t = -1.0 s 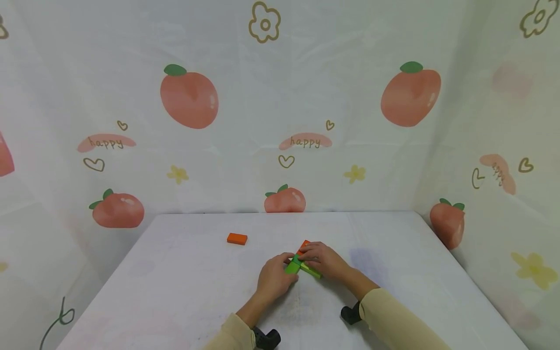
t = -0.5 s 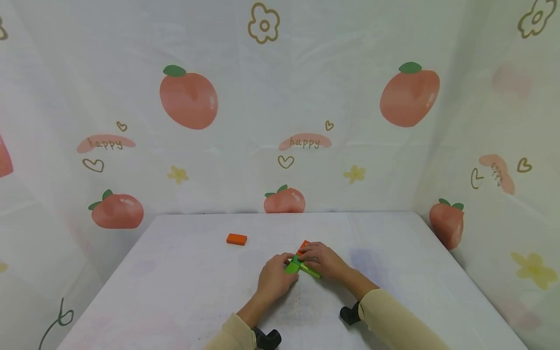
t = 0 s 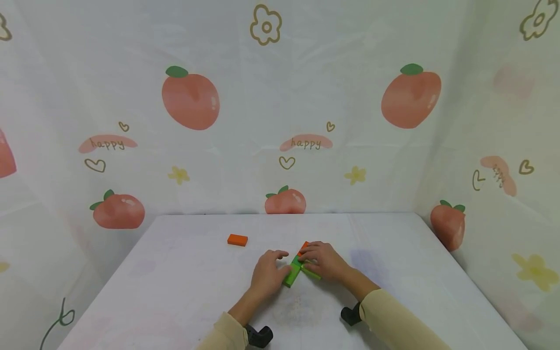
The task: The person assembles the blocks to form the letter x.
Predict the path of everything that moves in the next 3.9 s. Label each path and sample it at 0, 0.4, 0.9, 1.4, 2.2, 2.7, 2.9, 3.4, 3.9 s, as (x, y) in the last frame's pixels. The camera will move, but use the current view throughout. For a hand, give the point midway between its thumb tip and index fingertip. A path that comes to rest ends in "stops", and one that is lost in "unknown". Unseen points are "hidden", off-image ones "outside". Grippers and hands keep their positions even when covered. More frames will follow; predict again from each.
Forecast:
left hand: (287, 262) (273, 253) (261, 249) (253, 248) (245, 245) stops
right hand: (299, 266) (295, 271) (294, 280) stops

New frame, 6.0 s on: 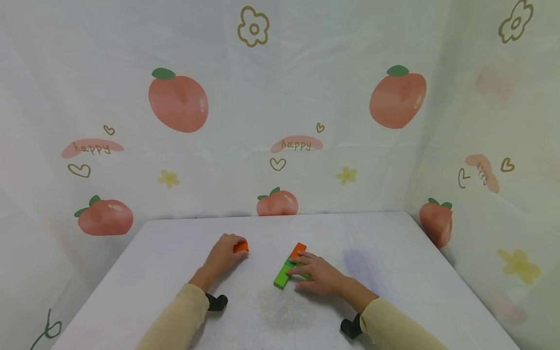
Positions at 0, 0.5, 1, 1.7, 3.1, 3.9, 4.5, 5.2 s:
orange rectangular block: (240, 247) (248, 249) (254, 251) (263, 256) (277, 258) stops
left hand: (244, 250) (252, 251) (259, 253) (268, 260) (281, 261) (282, 262) (282, 260) (267, 256)

